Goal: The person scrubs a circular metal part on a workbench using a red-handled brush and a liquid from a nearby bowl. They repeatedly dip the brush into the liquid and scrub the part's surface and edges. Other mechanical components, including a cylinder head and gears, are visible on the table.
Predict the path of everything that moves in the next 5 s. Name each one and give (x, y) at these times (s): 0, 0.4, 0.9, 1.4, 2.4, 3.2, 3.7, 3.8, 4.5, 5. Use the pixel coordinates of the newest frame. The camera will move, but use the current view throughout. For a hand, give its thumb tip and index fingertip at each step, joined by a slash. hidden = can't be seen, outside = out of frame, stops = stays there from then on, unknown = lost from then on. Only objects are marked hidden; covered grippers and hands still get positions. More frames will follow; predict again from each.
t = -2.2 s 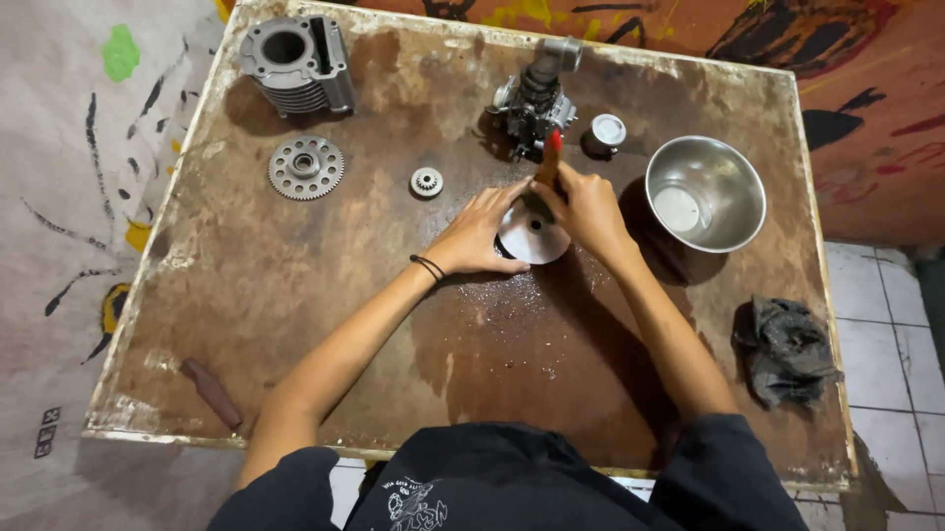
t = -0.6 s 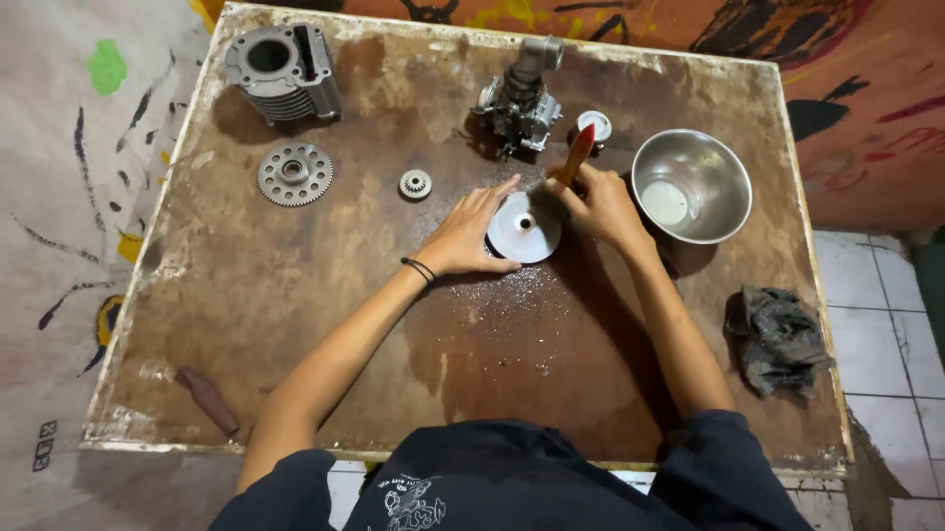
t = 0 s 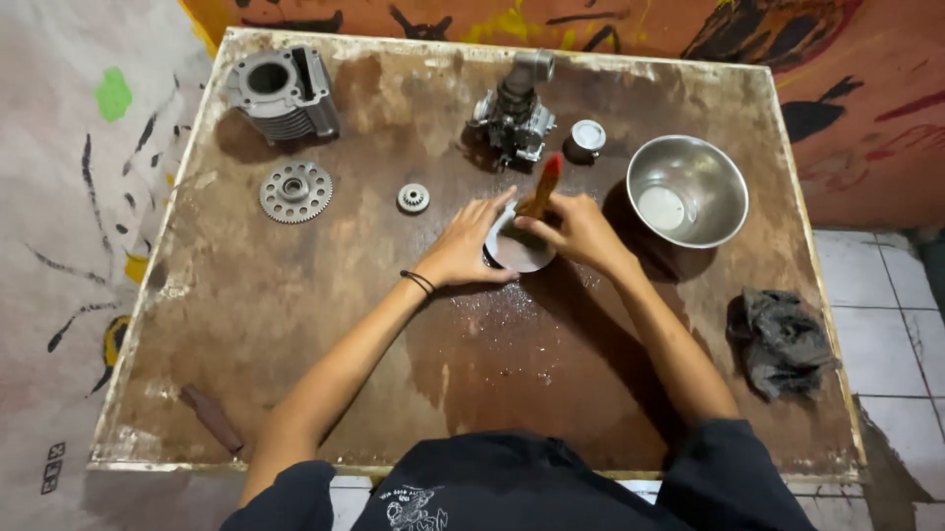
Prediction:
wooden brush with red-tipped handle: (539, 201) (524, 163) (509, 178) (519, 176) (516, 171) (543, 149) (530, 159) (543, 147) (553, 155) (544, 162)
left hand: (513, 274)/(512, 184) (515, 272)/(507, 178) (523, 269)/(493, 168) (523, 261)/(495, 164) (524, 259)/(479, 154) (529, 262)/(494, 157) stops
right hand: (524, 214)/(527, 198) (513, 189)/(524, 170) (499, 206)/(507, 186) (505, 191)/(513, 168) (507, 198)/(509, 183) (528, 177)/(539, 163) (522, 184)/(528, 172) (525, 176)/(533, 164) (538, 178)/(545, 166) (534, 182)/(545, 171)

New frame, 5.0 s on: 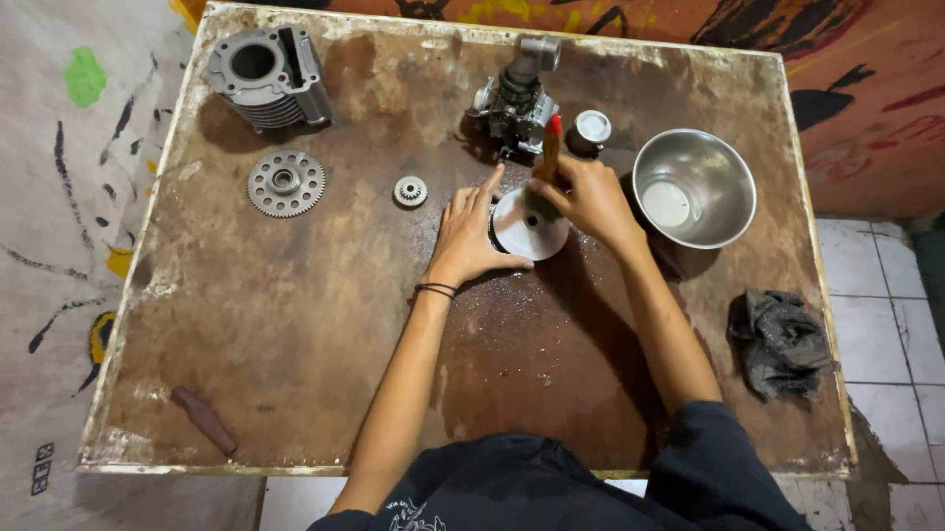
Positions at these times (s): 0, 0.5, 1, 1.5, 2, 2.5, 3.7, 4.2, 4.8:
wooden brush with red-tipped handle: (548, 164) (554, 155) (556, 152) (554, 157) (544, 164) (543, 162) (564, 155) (570, 149) (555, 152)

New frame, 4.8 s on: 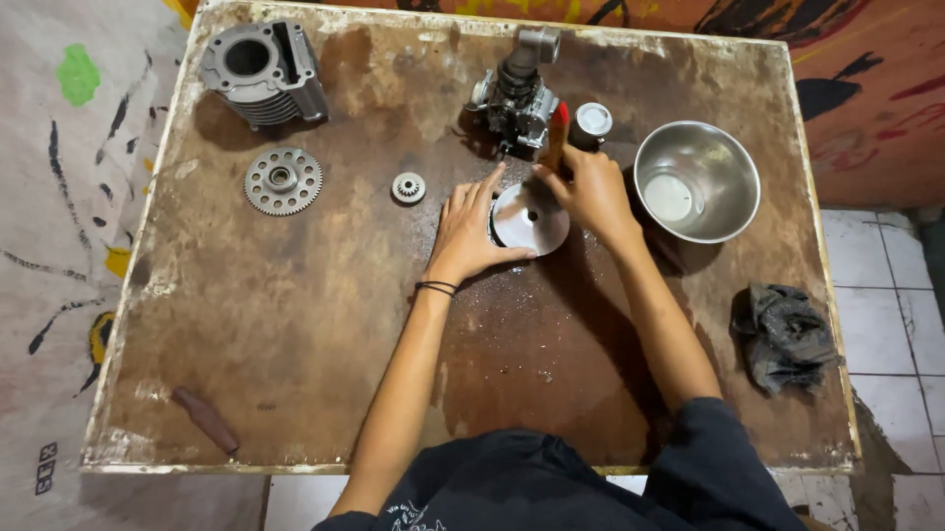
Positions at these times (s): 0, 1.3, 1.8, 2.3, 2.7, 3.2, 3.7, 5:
wooden brush with red-tipped handle: (554, 146) (507, 193) (520, 177) (536, 174) (541, 170) (565, 159) (592, 188) (591, 169)
right hand: (534, 175)/(544, 165) (502, 214)/(509, 202) (508, 208)/(513, 197) (523, 192)/(531, 180) (525, 193)/(532, 179) (547, 183)/(551, 173) (564, 202)/(573, 194) (561, 188)/(570, 178)

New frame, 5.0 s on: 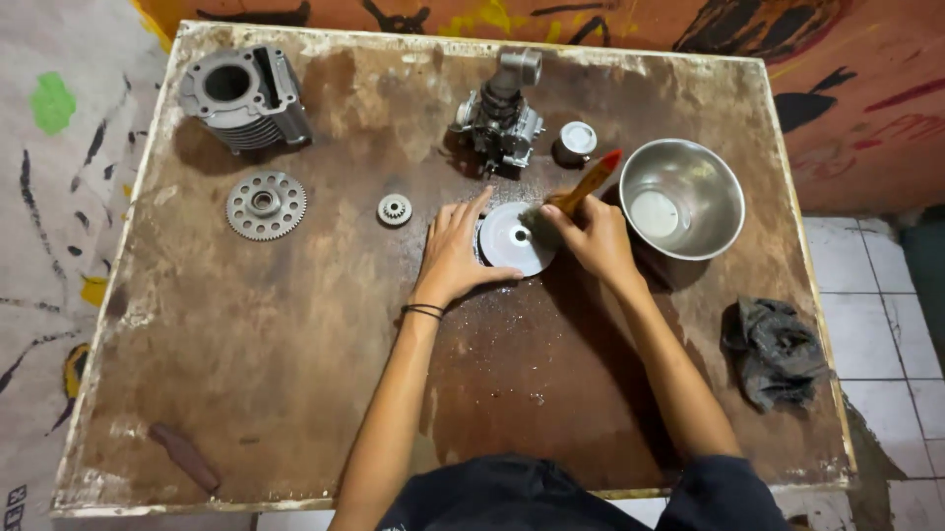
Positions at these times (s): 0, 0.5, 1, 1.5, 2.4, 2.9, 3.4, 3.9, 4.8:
wooden brush with red-tipped handle: (577, 192) (576, 191) (576, 189) (565, 195) (566, 190) (553, 204) (549, 208) (541, 219) (544, 221)
left hand: (519, 278)/(488, 186) (519, 280)/(492, 187) (519, 277)/(493, 191) (520, 278)/(495, 191) (518, 280)/(497, 195) (516, 278)/(496, 195) (518, 280)/(497, 195) stops
right hand: (548, 210)/(557, 199) (548, 212)/(548, 202) (550, 209)/(551, 201) (542, 212)/(546, 200) (542, 209)/(547, 199) (530, 222)/(535, 209) (527, 228)/(529, 213) (526, 234)/(526, 219) (527, 239)/(528, 225)

